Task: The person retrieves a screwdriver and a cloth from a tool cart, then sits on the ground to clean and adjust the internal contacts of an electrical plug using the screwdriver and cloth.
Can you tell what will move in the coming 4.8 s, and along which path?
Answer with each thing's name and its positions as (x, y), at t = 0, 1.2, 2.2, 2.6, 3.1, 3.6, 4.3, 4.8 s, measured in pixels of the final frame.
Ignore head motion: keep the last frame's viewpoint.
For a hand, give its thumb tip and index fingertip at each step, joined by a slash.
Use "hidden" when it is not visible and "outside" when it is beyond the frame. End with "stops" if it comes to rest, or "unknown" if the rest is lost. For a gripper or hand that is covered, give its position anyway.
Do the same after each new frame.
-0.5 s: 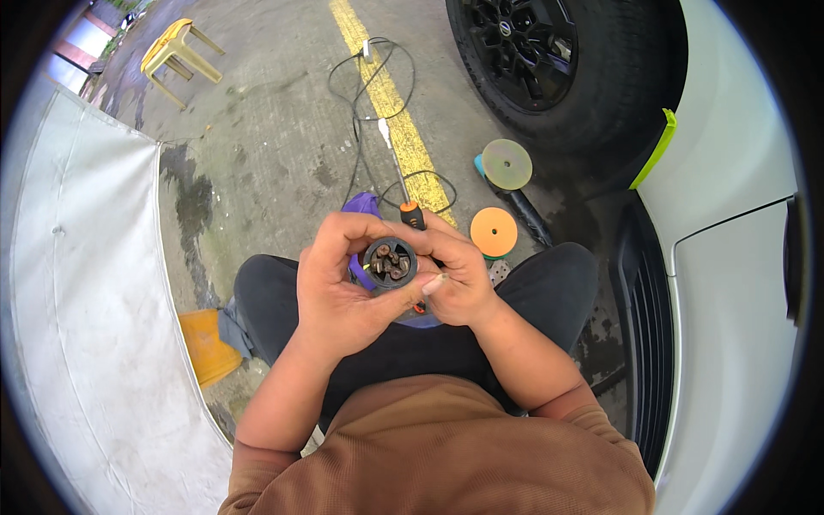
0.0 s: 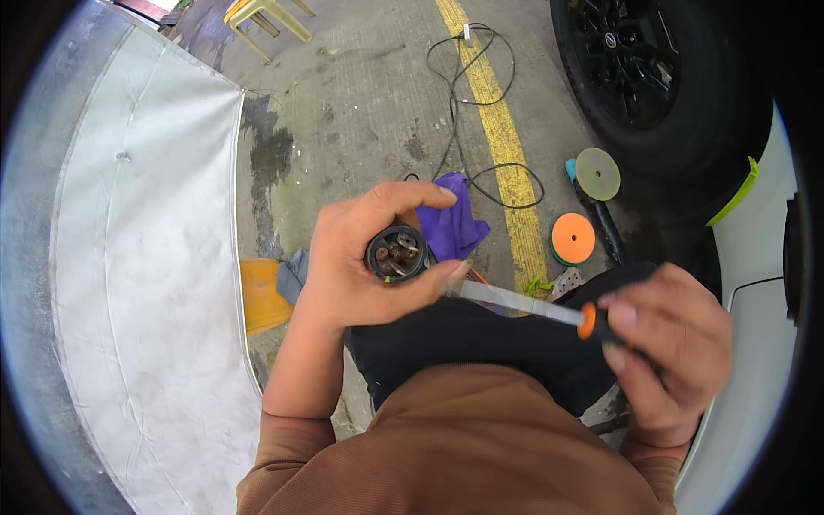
black round electrical plug: (395, 254) (464, 201) (452, 203) (457, 200) (457, 199) (459, 201) (453, 202) (452, 205)
screwdriver with black and orange handle: (586, 321) (544, 250) (511, 244) stops
left hand: (443, 256)/(430, 208) (501, 226)/(479, 206) (494, 216)/(473, 192) (495, 205)/(469, 194) (492, 201)/(467, 195) (490, 200)/(464, 195) (484, 197)/(458, 192) (483, 196)/(457, 193)
right hand: (616, 345)/(614, 301) (593, 282)/(546, 251) (546, 270)/(506, 237) (554, 265)/(511, 238) (560, 264)/(513, 238) (562, 270)/(519, 238) (562, 269)/(518, 233) (555, 274)/(517, 237)

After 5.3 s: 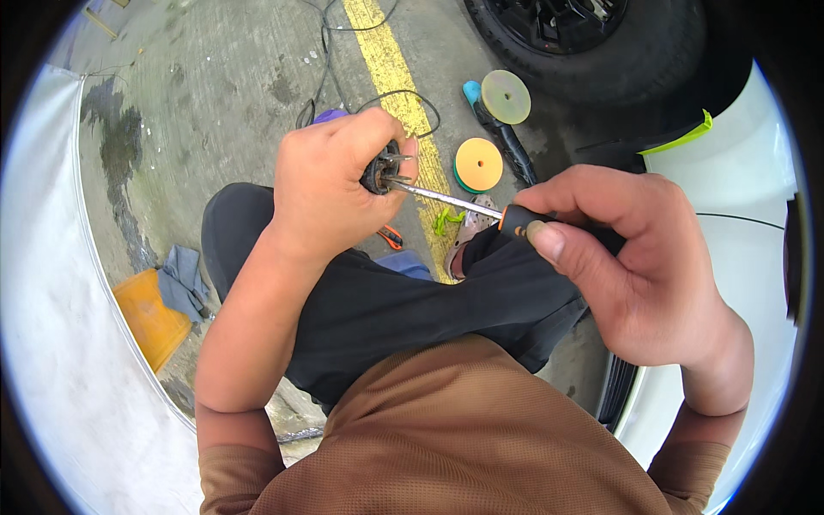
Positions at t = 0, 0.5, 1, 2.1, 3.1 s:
black round electrical plug: (382, 169) (382, 156) (368, 153) (387, 162) (378, 191)
screwdriver with black and orange handle: (507, 219) (504, 197) (493, 193) (450, 106) (529, 207)
left hand: (410, 150)/(391, 148) (399, 156)/(394, 147) (393, 132)/(379, 133) (417, 177)/(407, 147) (412, 203)/(400, 187)
right hand: (548, 247)/(532, 213) (563, 229)/(554, 194) (550, 225)/(548, 202) (471, 199)/(437, 149) (592, 235)/(575, 207)

